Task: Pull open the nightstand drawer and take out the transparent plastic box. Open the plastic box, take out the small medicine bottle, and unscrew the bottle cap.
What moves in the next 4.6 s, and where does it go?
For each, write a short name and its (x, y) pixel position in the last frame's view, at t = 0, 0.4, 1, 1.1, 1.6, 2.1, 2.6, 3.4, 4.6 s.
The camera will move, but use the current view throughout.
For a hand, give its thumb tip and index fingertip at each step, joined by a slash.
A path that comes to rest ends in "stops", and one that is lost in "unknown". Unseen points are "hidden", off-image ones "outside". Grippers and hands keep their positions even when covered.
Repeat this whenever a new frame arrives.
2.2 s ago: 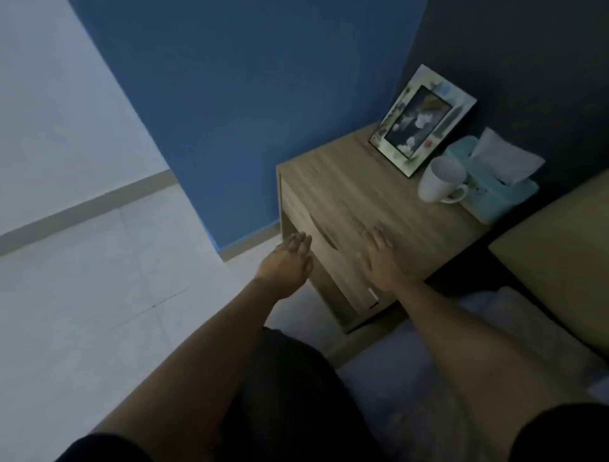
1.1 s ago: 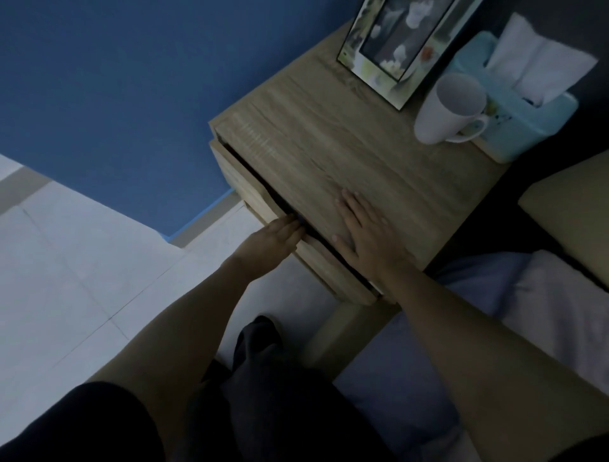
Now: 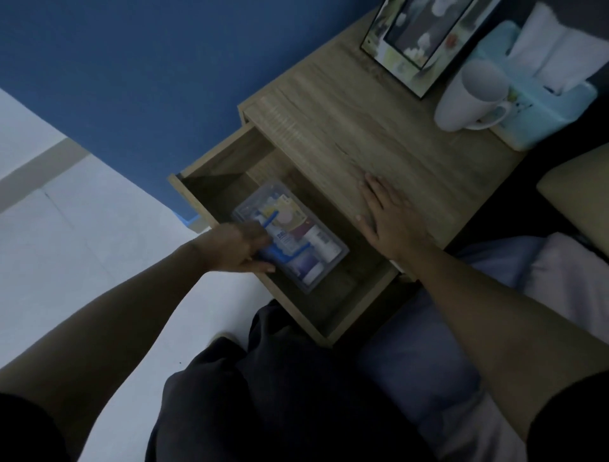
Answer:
transparent plastic box with blue handle: (290, 234) (289, 232) (292, 230) (290, 229) (293, 175) (338, 111) (340, 104) stops
left hand: (268, 268)/(271, 247) (272, 203)/(254, 181) (265, 207)/(255, 195) (262, 202)/(251, 191) (242, 133)/(206, 114) (293, 111)/(275, 96) (298, 106)/(278, 87) (350, 124)/(347, 142) (289, 137)/(269, 98)
right hand: (359, 212)/(367, 180) (302, 248)/(328, 236) (287, 259)/(338, 242) (285, 257)/(339, 241) (312, 207)/(379, 173) (386, 105)/(392, 97) (381, 98)/(392, 88) (373, 114)/(379, 79) (377, 96)/(376, 54)

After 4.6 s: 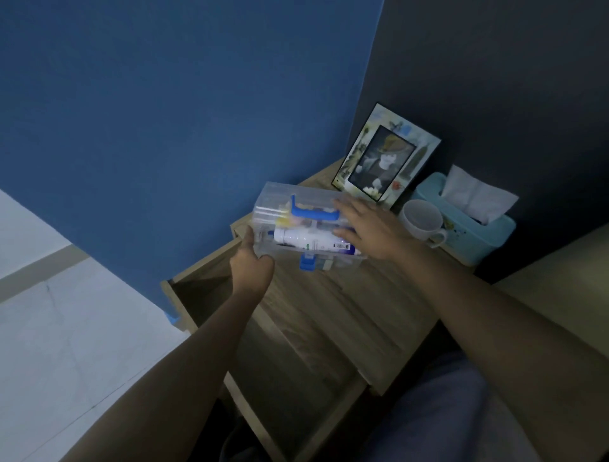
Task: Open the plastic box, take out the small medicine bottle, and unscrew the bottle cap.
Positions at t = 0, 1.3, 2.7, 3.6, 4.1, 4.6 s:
transparent plastic box with blue handle: (308, 231) (314, 225) (315, 226) (344, 245) stops
small clear medicine bottle: hidden (297, 217) (298, 213) (428, 275) (582, 400) (565, 404)
pink bottle cap: hidden (297, 214) (298, 210) (429, 264) (574, 394) (555, 395)
left hand: (264, 256)/(251, 225) (262, 258)/(254, 220) (262, 259)/(255, 219) (400, 281)/(403, 232) (530, 378)/(507, 323) (529, 383)/(503, 328)
right hand: (334, 228)/(333, 199) (363, 159)/(360, 132) (303, 215)/(298, 202) (406, 288)/(417, 229) (491, 397)/(545, 352) (510, 410)/(511, 328)

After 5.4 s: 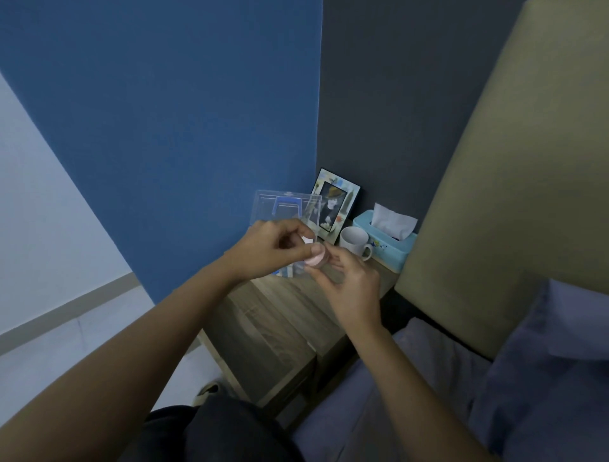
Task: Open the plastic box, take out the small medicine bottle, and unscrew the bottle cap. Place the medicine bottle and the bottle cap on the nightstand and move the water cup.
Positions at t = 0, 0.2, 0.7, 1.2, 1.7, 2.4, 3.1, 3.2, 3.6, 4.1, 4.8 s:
small clear medicine bottle: (320, 257) (322, 258) (317, 260) (318, 259) (328, 301) stops
pink bottle cap: (315, 253) (317, 253) (313, 256) (309, 244) (298, 288) (309, 301) stops
white mug: (354, 242) (354, 242) (354, 242) (354, 242) (354, 242) (354, 242) (354, 242) (354, 242) (354, 242) (349, 242) (336, 267)
left hand: (319, 249)/(313, 240) (320, 250)/(316, 242) (318, 257)/(315, 245) (313, 231)/(306, 245) (302, 288)/(298, 283) (308, 303)/(309, 292) (298, 297)/(295, 283) (296, 299)/(292, 282) stops
right hand: (307, 267)/(323, 243) (310, 266)/(325, 244) (307, 270)/(322, 248) (308, 271)/(323, 253) (321, 308)/(329, 300) (316, 313)/(330, 301) (335, 304)/(342, 295) (350, 287)/(354, 282) (378, 248)/(375, 250) (368, 238)/(359, 241) (359, 275)/(351, 271)

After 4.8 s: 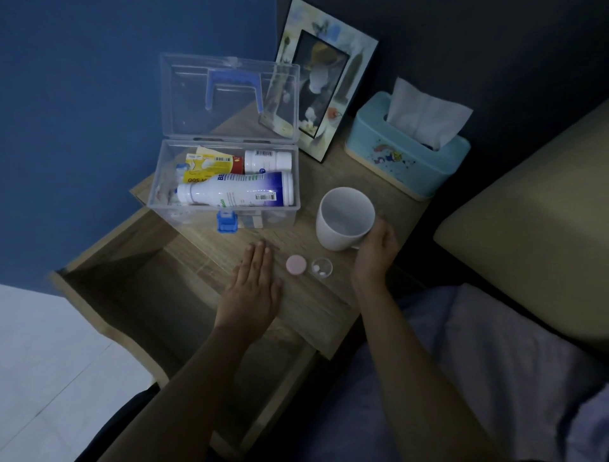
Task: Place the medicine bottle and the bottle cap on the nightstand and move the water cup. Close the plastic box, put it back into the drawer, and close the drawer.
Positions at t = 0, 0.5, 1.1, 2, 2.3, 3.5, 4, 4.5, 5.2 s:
transparent plastic box with blue handle: (227, 176) (227, 176) (227, 176) (225, 173) (216, 174) stops
left hand: (279, 276)/(264, 244) (279, 275)/(263, 243) (178, 184)/(144, 161) (131, 167)/(164, 181) (107, 155)/(161, 167) (161, 217)/(169, 219) (219, 232)/(225, 226) (221, 220)/(229, 223) (129, 217)/(145, 222)
right hand: (377, 220)/(366, 217) (390, 216)/(374, 220) (301, 104)/(304, 113) (293, 66)/(289, 85) (290, 163)/(287, 141) (231, 175)/(221, 150) (231, 174)/(221, 148) (222, 202)/(220, 148) (223, 192)/(225, 141)

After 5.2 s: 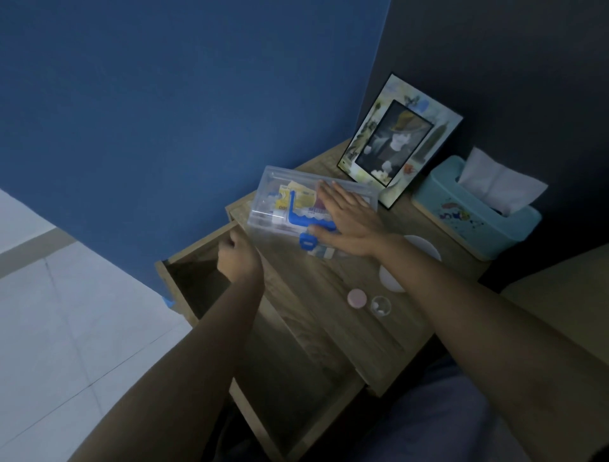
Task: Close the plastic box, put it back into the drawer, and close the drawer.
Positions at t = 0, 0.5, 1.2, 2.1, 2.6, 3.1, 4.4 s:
wooden nightstand drawer: (268, 338) (268, 338) (268, 338) (268, 338) (268, 338) (268, 338) (262, 282)
transparent plastic box with blue handle: (312, 210) (315, 209) (284, 194) (264, 324) (263, 321) (265, 318) hidden
left hand: (233, 231)/(239, 236) (273, 197)/(263, 210) (229, 173)/(224, 186) (227, 287)/(222, 274) (234, 291)/(230, 283) (235, 293)/(232, 288) (243, 247)/(252, 246)
right hand: (311, 223)/(319, 182) (335, 196)/(380, 181) (316, 183)/(375, 174) (264, 355)/(333, 344) (260, 345)/(318, 339) (262, 345)/(317, 336) (267, 314)/(303, 274)

